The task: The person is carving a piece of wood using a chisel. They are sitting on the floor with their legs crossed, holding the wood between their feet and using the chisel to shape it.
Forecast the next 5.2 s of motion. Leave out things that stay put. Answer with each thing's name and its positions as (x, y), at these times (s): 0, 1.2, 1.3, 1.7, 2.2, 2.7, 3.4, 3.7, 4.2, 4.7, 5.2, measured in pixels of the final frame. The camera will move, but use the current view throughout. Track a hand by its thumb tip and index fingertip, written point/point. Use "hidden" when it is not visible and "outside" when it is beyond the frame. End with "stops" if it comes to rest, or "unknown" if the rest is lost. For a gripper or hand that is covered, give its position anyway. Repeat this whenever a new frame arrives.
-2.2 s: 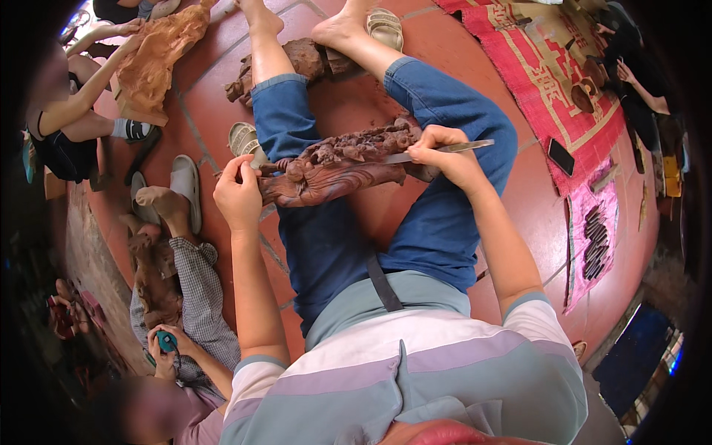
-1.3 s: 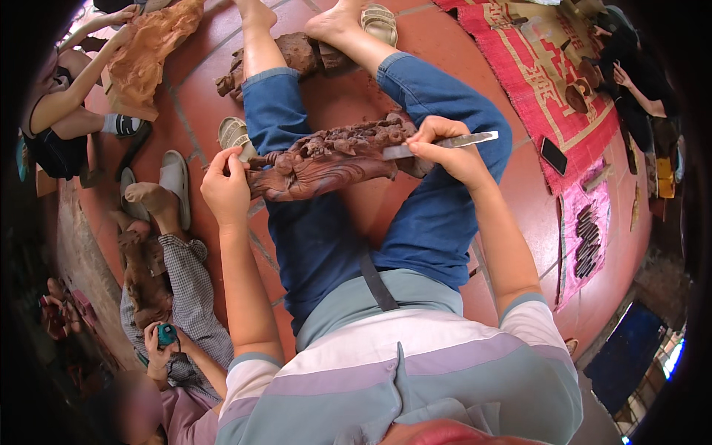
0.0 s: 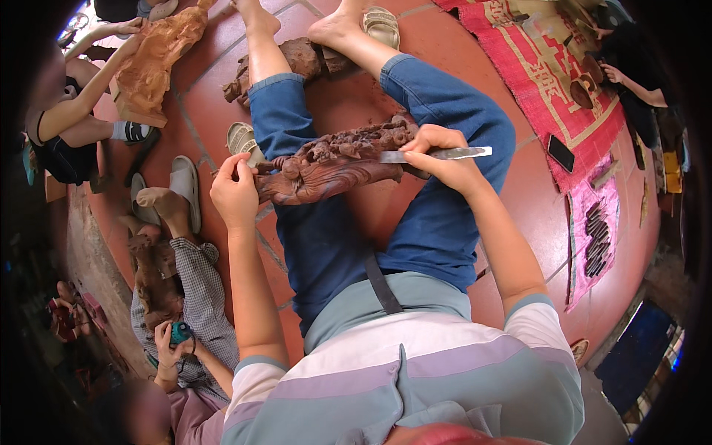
flat steel chisel: (435, 155) (443, 142) (429, 140) (429, 147) (442, 141) (427, 154) (429, 146) (447, 145) (430, 149) (438, 142) (432, 153)

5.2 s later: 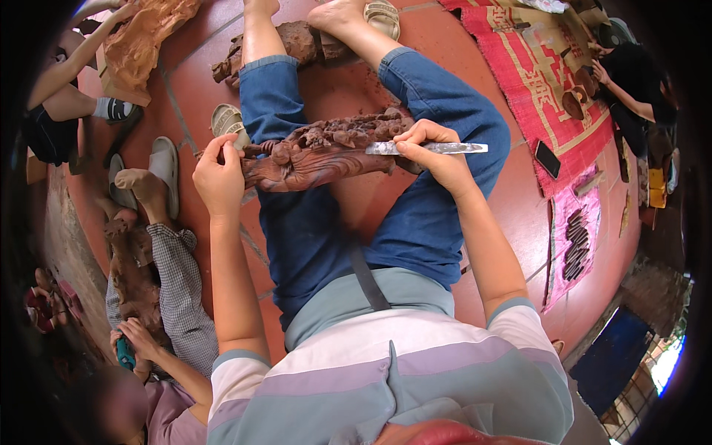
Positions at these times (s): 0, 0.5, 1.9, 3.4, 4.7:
flat steel chisel: (427, 148) (431, 141) (431, 150) (435, 173) (426, 162)
right hand: (405, 145)/(413, 150) (406, 136)/(412, 144) (409, 141)/(414, 150) (404, 166)/(413, 169) (398, 159)/(406, 160)

